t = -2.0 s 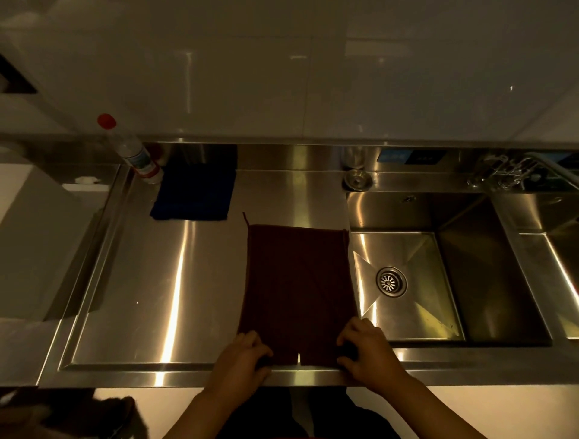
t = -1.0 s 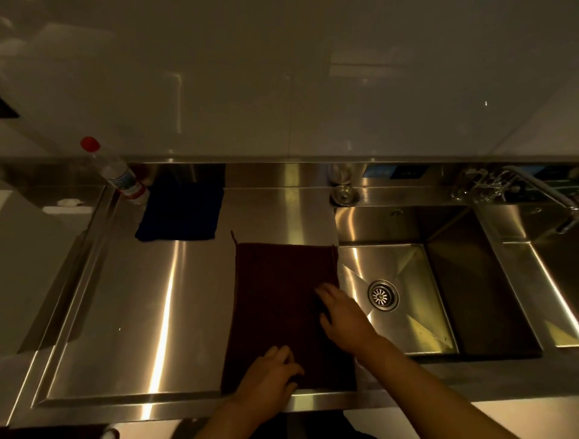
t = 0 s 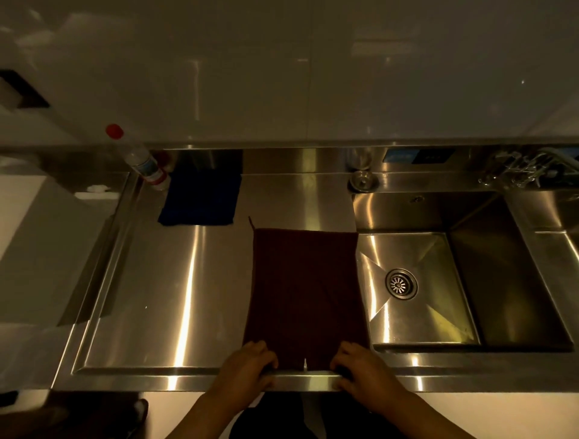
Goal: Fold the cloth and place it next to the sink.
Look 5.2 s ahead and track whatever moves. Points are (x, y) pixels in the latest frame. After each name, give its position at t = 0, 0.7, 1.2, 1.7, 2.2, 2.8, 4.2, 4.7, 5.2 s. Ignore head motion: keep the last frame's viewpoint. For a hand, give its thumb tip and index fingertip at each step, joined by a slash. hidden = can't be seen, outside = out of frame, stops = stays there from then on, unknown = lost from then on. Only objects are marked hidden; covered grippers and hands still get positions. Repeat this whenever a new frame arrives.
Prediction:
dark red cloth: (306, 297) (305, 294) (304, 278) (308, 263) (308, 256) (307, 254) (297, 273) (310, 286) (317, 301)
left hand: (276, 378)/(280, 366) (282, 350)/(282, 353) (283, 286)/(285, 290) (279, 241)/(290, 237) (275, 225)/(281, 217) (261, 280)/(265, 279) (288, 319)/(293, 305) (278, 327)/(286, 304) (299, 317)/(305, 285)
right hand: (332, 383)/(327, 368) (333, 349)/(331, 349) (335, 296)/(333, 295) (333, 245)/(329, 239) (347, 236)/(339, 226) (345, 281)/(342, 280) (304, 284)/(312, 255) (322, 320)/(319, 277) (325, 332)/(325, 280)

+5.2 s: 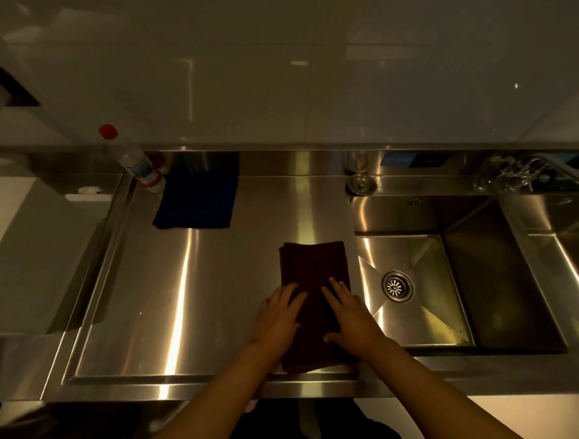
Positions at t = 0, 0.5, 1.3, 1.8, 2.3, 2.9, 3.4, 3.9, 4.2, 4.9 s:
dark red cloth: (316, 305) (316, 305) (316, 306) (316, 302) (315, 297) (315, 289) (315, 279) (314, 275) (314, 275) (271, 247)
left hand: (298, 322)/(304, 289) (299, 331)/(288, 288) (288, 294)/(288, 258) (315, 366)/(316, 354) (315, 361)/(317, 342) (298, 334)/(301, 325) (293, 268)/(295, 264) (281, 250)/(288, 249) (292, 256)/(288, 243) (243, 238)/(242, 232)
right hand: (324, 337)/(324, 284) (328, 342)/(327, 286) (338, 306)/(333, 258) (346, 366)/(340, 357) (343, 355)/(343, 349) (346, 349)/(343, 342) (347, 272)/(341, 265) (333, 247)/(333, 245) (329, 255)/(328, 240) (292, 236)/(290, 230)

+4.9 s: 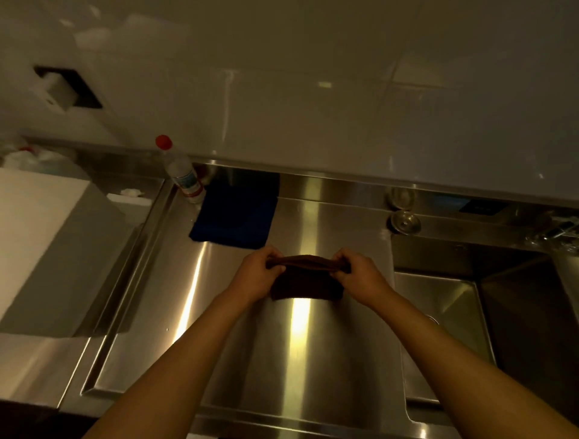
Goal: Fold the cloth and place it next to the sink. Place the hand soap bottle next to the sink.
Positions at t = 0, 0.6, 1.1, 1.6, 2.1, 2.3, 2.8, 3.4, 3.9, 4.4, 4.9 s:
dark red cloth: (307, 278) (235, 231) (238, 221) (239, 222) (228, 216) (228, 216) (228, 216) hidden hidden hidden hidden
left hand: (282, 267)/(284, 262) (205, 207)/(206, 200) (209, 192)/(211, 181) (217, 227)/(222, 217) (256, 215)/(257, 197) (294, 209)/(296, 187) (484, 249)/(497, 213) outside outside outside outside
right hand: (335, 273)/(333, 267) (254, 219)/(252, 210) (256, 204)/(254, 192) (252, 233)/(245, 217) (311, 238)/(312, 215) (358, 236)/(365, 208) outside unknown

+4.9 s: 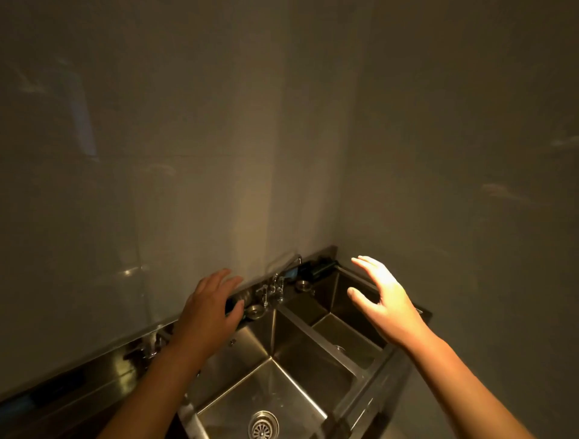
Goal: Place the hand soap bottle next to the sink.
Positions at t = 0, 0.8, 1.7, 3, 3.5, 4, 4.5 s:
green pump soap bottle: (222, 323) (222, 323) (222, 323) (216, 323) (219, 324) (225, 314) (237, 287)
left hand: (241, 300)/(240, 275) (214, 305)/(206, 284) (186, 342)/(177, 324) (211, 341)/(204, 319) (210, 338)/(204, 321) (218, 331)/(212, 312) (230, 298)/(233, 274)
right hand: (351, 290)/(353, 259) (289, 270)/(283, 249) (233, 305)/(226, 292) (236, 324)/(221, 315) (239, 321)/(222, 314) (243, 314)/(231, 304) (253, 294)/(242, 275)

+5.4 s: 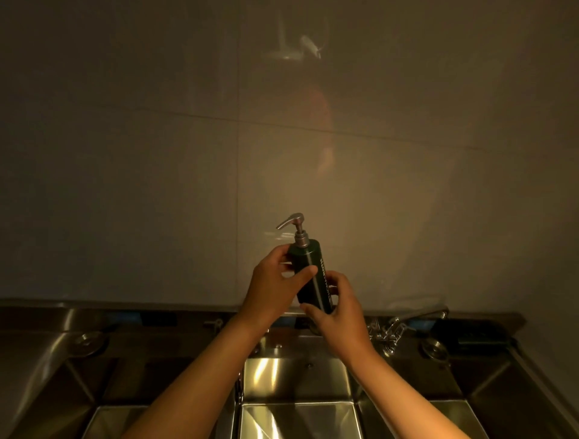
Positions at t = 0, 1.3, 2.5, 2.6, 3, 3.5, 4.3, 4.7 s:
green pump soap bottle: (311, 275) outside outside outside outside outside outside outside
left hand: (313, 268)/(303, 247) outside outside outside outside outside outside outside
right hand: (302, 304)/(320, 275) outside/(407, 437) outside outside outside outside outside outside

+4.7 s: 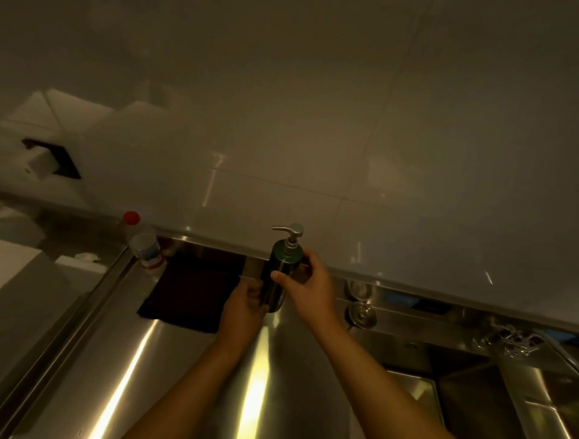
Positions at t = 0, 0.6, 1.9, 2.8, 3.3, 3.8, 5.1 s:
green pump soap bottle: (281, 271) (256, 265) (244, 258) outside hidden hidden hidden
left hand: (263, 309)/(263, 292) (253, 294)/(248, 276) (241, 277)/(228, 253) outside unknown
right hand: (275, 277)/(292, 254) (252, 271)/(266, 253) (267, 264)/(295, 238) outside unknown

